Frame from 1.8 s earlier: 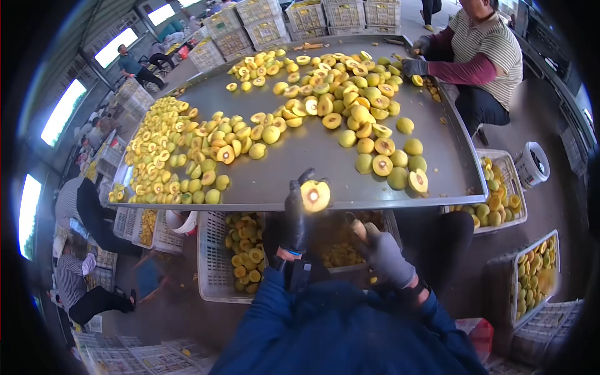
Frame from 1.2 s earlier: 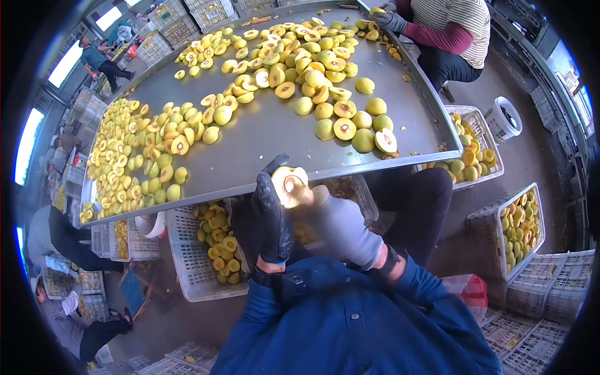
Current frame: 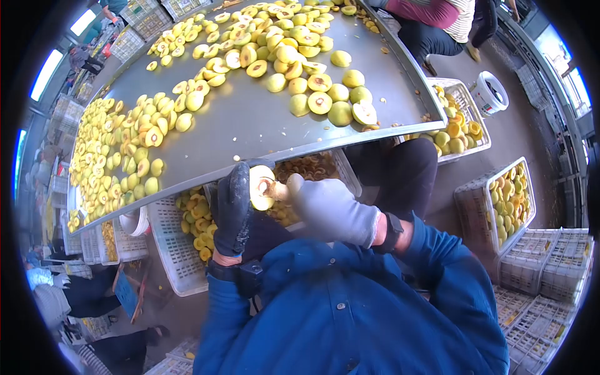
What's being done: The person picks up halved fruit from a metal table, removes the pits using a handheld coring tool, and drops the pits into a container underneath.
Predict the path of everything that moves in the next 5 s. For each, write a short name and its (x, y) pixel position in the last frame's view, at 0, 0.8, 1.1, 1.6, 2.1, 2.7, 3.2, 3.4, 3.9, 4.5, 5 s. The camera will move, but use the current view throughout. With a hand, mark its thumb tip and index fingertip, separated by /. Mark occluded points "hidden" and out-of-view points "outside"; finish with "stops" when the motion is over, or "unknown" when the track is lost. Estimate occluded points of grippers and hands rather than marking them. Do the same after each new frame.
wooden-handled coring tool: (277, 190) (276, 200) (274, 195) (278, 185) (278, 191) (275, 197) (303, 190) (309, 188) hidden hidden (313, 149)
yellow peach half: (262, 187) (260, 182) (260, 176) (265, 166) (271, 166) (262, 170) (221, 178) (194, 206) hidden hidden hidden
yellow peach half: (257, 68) (257, 68) (257, 68) (257, 68) (257, 68) (257, 68) (257, 68) (257, 68) (257, 68) (260, 96) (280, 174)
left hand: (258, 186)/(249, 164) (241, 173)/(252, 160) (239, 165)/(252, 156) (228, 141)/(266, 140) (237, 145)/(274, 140) (230, 152)/(266, 148) (193, 173)/(217, 153) (177, 206)/(186, 193) (254, 76)/(249, 66) (265, 102)/(261, 92) (280, 183)/(280, 159)
right hand: (301, 210)/(302, 196) (281, 221)/(280, 212) (279, 217)/(278, 207) (284, 204)/(283, 191) (281, 205)/(286, 195) (272, 215)/(269, 211) (306, 195)/(309, 190) (315, 196)/(315, 188) (319, 192)/(316, 192) (323, 182)/(314, 186) (304, 163)/(301, 161)

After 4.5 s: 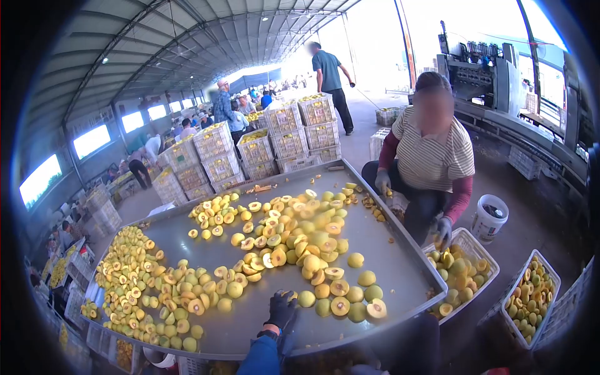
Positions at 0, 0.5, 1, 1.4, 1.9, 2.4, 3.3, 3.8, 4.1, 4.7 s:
wooden-handled coring tool: hidden (335, 346) (326, 356) (314, 361) (312, 365) (316, 369) outside (308, 373) outside outside
yellow peach half: (292, 296) (310, 368) (307, 360) (299, 356) (303, 361) (304, 362) (311, 374) (290, 363) (283, 371) (294, 365)
left hand: (296, 302)/(292, 293) (311, 374)/(311, 361) (311, 367)/(299, 349) (275, 352)/(293, 335) (290, 355)/(300, 349) (295, 357)/(293, 352) (288, 360)/(314, 361) (267, 362)/(285, 354) (258, 368)/(277, 361) (267, 357)/(292, 351)
right hand: (346, 362)/(338, 366) (328, 357)/(326, 353) (318, 359)/(311, 363) (315, 369)/(319, 362) outside/(318, 366) outside outside outside outside outside

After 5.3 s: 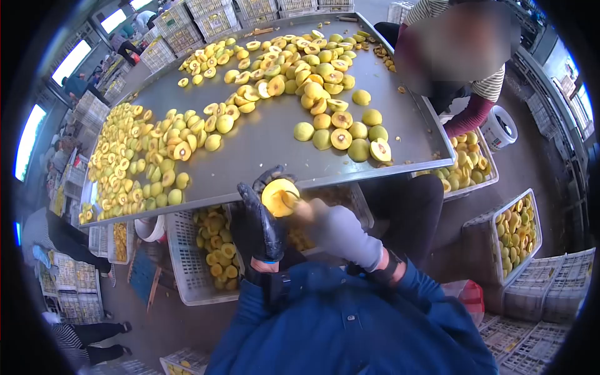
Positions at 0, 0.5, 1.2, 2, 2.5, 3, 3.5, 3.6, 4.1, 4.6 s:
wooden-handled coring tool: (300, 207) (332, 232) (326, 220) (311, 195) (303, 203) (305, 222) (304, 214) (309, 218) (339, 225) (339, 221)
yellow peach half: (214, 142) (214, 142) (228, 152) (293, 182) (295, 185) (298, 199) (296, 188) (282, 180) hidden hidden
left hand: (243, 186)/(276, 173) (204, 221)/(200, 216) (225, 141)/(226, 142) (279, 184)/(291, 172) (276, 174)/(290, 169) (278, 180)/(295, 185) (268, 171)/(300, 167) (266, 169)/(281, 158) (218, 190)/(208, 179) (302, 140)/(301, 125)
right hand: (306, 228)/(307, 212) (334, 239)/(337, 232) (323, 228)/(330, 222) (308, 212)/(320, 202) (304, 221)/(315, 215) (303, 245)/(304, 247) (304, 245)/(300, 248) (311, 238)/(308, 242) (339, 236)/(344, 230) (342, 230)/(345, 224)

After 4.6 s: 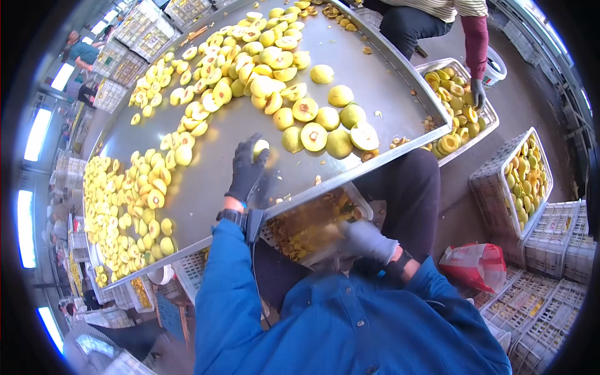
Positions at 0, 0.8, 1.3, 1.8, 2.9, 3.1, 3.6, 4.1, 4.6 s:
wooden-handled coring tool: (333, 230) (275, 250) (277, 248) (289, 242) (287, 254) (283, 259) (286, 268) (276, 261) (322, 222)
yellow peach half: (262, 150) (257, 243) (256, 239) (268, 234) (262, 235) (264, 242) (270, 260) (251, 249) hidden
left hand: (265, 152)/(258, 135) (231, 250)/(246, 227) (224, 247)/(250, 226) (237, 221)/(264, 216) (225, 231)/(254, 213) (238, 233)/(257, 222) (249, 260)/(271, 247) (220, 251)/(242, 236) (214, 222)/(203, 211)
right hand: (338, 240)/(340, 230) (286, 263)/(293, 257) (286, 267)/(288, 252) (301, 260)/(302, 248) (297, 283)/(295, 278) (293, 277)/(291, 268) (300, 288)/(298, 280) (281, 270)/(281, 258) (327, 234)/(331, 224)

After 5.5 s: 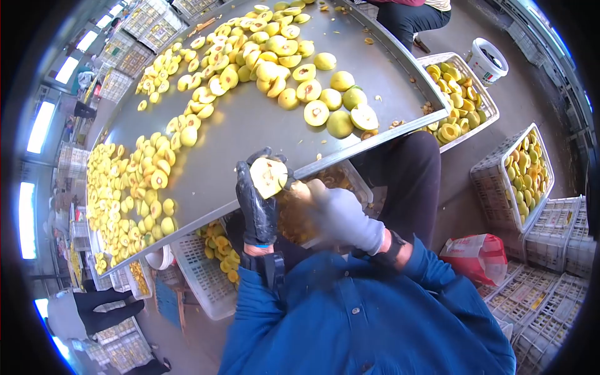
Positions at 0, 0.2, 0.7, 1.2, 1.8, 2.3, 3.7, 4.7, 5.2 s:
wooden-handled coring tool: (299, 190) (287, 198) (287, 205) (297, 229) (291, 204) (287, 206) (321, 207) (297, 174) (284, 214)
yellow peach half: (268, 176) (266, 192) (268, 198) (284, 219) (259, 214) (265, 228) hidden hidden hidden
yellow peach half: (316, 113) (316, 113) (316, 113) (316, 113) (316, 113) (316, 113) (316, 113) (271, 187) (257, 217)
left hand: (251, 166)/(269, 156) (232, 184)/(266, 168) (241, 191)/(263, 176) (262, 207)/(290, 206) (231, 210)/(249, 196) (267, 220)/(264, 201) (198, 226)/(186, 214) (267, 187)/(257, 166) (228, 218)/(243, 182)
right hand: (307, 208)/(313, 196) (297, 215)/(300, 204) (300, 229)/(302, 217) (300, 251)/(301, 244) (307, 214)/(310, 206) (308, 201)/(303, 193) (331, 216)/(333, 210) (286, 186)/(283, 187) (298, 224)/(300, 218)

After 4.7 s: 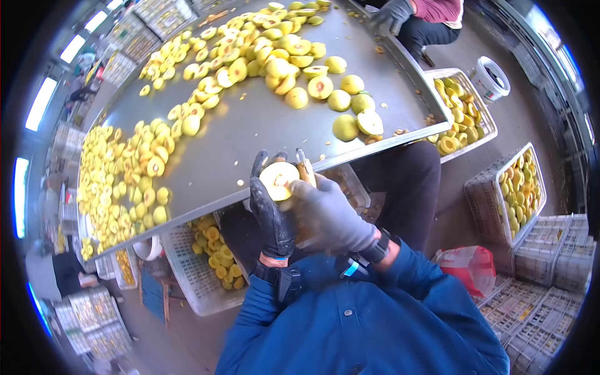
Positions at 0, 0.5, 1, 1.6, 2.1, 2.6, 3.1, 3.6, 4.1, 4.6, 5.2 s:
wooden-handled coring tool: (306, 171) (288, 210) (293, 207) (297, 221) (300, 224) (319, 212) (333, 204) (351, 197) (294, 203) (299, 208) (307, 207)
yellow peach half: (278, 181) (267, 208) (280, 194) (286, 205) (290, 211) (247, 200) hidden hidden hidden hidden hidden
yellow peach half: (346, 128) (346, 128) (346, 128) (346, 128) (346, 128) (346, 128) (346, 128) (325, 131) (277, 196) (282, 203) (289, 196)
left hand: (275, 180)/(266, 159) (238, 206)/(253, 173) (256, 180)/(275, 165) (264, 190)/(289, 182) (265, 196)/(295, 193) (218, 195)/(242, 175) (265, 161)/(257, 145) (327, 123)/(329, 115) (250, 183)/(280, 176) (284, 206)/(276, 180) (294, 191)/(288, 178)
right hand: (295, 181)/(289, 183) (302, 221)/(304, 215) (304, 231)/(303, 218) (302, 240)/(301, 234) (300, 244)/(302, 240) (324, 208)/(328, 202) (333, 219)/(340, 207) (350, 211)/(358, 202) (302, 220)/(308, 209) (316, 221)/(318, 213) (305, 225)/(307, 215)

